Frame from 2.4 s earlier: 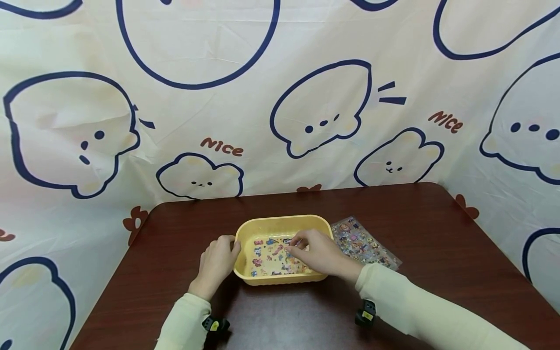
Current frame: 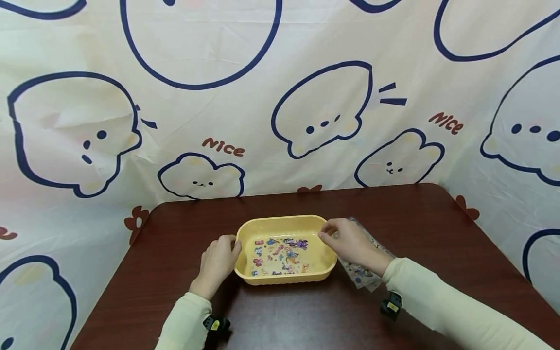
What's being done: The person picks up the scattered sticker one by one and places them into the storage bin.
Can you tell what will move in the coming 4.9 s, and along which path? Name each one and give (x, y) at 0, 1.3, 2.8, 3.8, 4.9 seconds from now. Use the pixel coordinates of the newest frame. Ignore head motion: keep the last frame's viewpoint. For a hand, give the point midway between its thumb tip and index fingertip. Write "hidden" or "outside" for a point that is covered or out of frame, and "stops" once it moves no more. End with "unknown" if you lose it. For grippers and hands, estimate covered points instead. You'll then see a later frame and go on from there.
right hand: (314, 234) (333, 230) (351, 234) (362, 248) (362, 244)

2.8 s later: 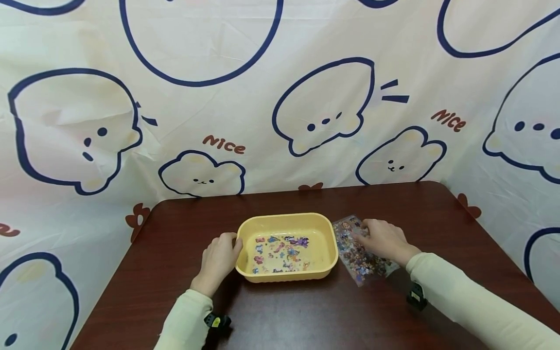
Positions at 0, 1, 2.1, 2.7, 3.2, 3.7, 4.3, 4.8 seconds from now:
right hand: (352, 232) (363, 247) (363, 242) (368, 236) (367, 230) stops

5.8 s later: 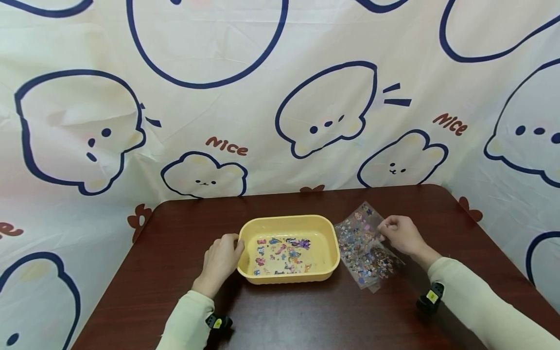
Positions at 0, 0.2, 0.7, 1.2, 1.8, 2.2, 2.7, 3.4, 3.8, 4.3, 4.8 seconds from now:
clear sticker sheet with pink and purple cartoon figures: (361, 227) (362, 225) (364, 219) (364, 217) (356, 217) (351, 219) (342, 225) (327, 234) (320, 238) (316, 240) (310, 242)
right hand: (374, 228) (375, 226) (378, 221) (378, 219) (369, 220) (364, 222) (355, 228) (341, 236) (334, 240) (329, 243) (322, 243)

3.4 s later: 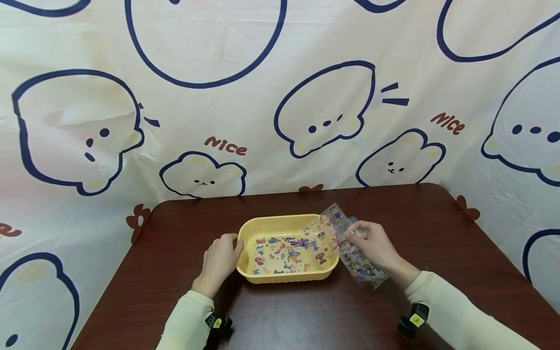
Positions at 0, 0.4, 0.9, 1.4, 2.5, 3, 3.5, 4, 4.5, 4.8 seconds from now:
clear sticker sheet with pink and purple cartoon figures: (326, 233) (319, 237) (316, 239) (309, 241) (301, 243) (299, 246) (299, 248) (294, 251) stops
right hand: (340, 235) (333, 239) (328, 242) (321, 242) (311, 239) (311, 241) stops

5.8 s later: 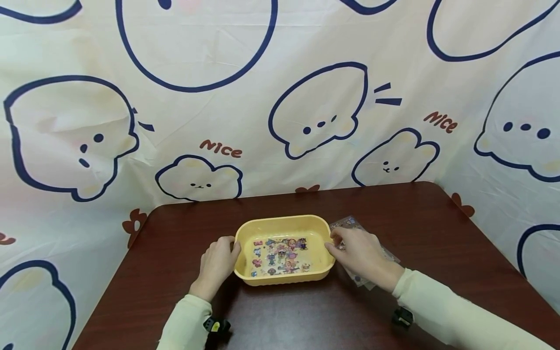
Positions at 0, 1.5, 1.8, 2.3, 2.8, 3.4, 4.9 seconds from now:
right hand: (322, 242) (350, 245) (353, 244) (359, 245) (364, 252) (367, 251) (371, 244)

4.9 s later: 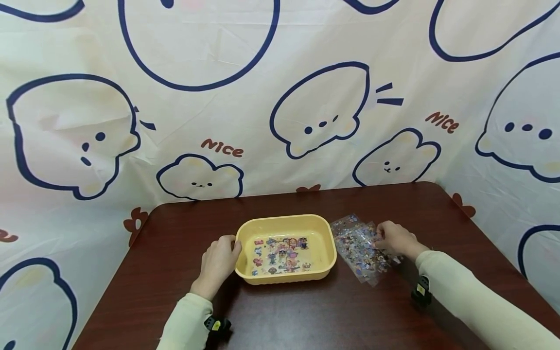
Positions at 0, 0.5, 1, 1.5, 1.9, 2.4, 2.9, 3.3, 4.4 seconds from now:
clear sticker sheet with small blue and brown figures: (365, 251) (365, 249) (366, 245) (367, 242) (367, 241) (366, 240) (364, 236) (364, 231) (351, 229)
right hand: (372, 244) (374, 243) (375, 240) (373, 238) (374, 236) (371, 235) (371, 231) (372, 227) (356, 225)

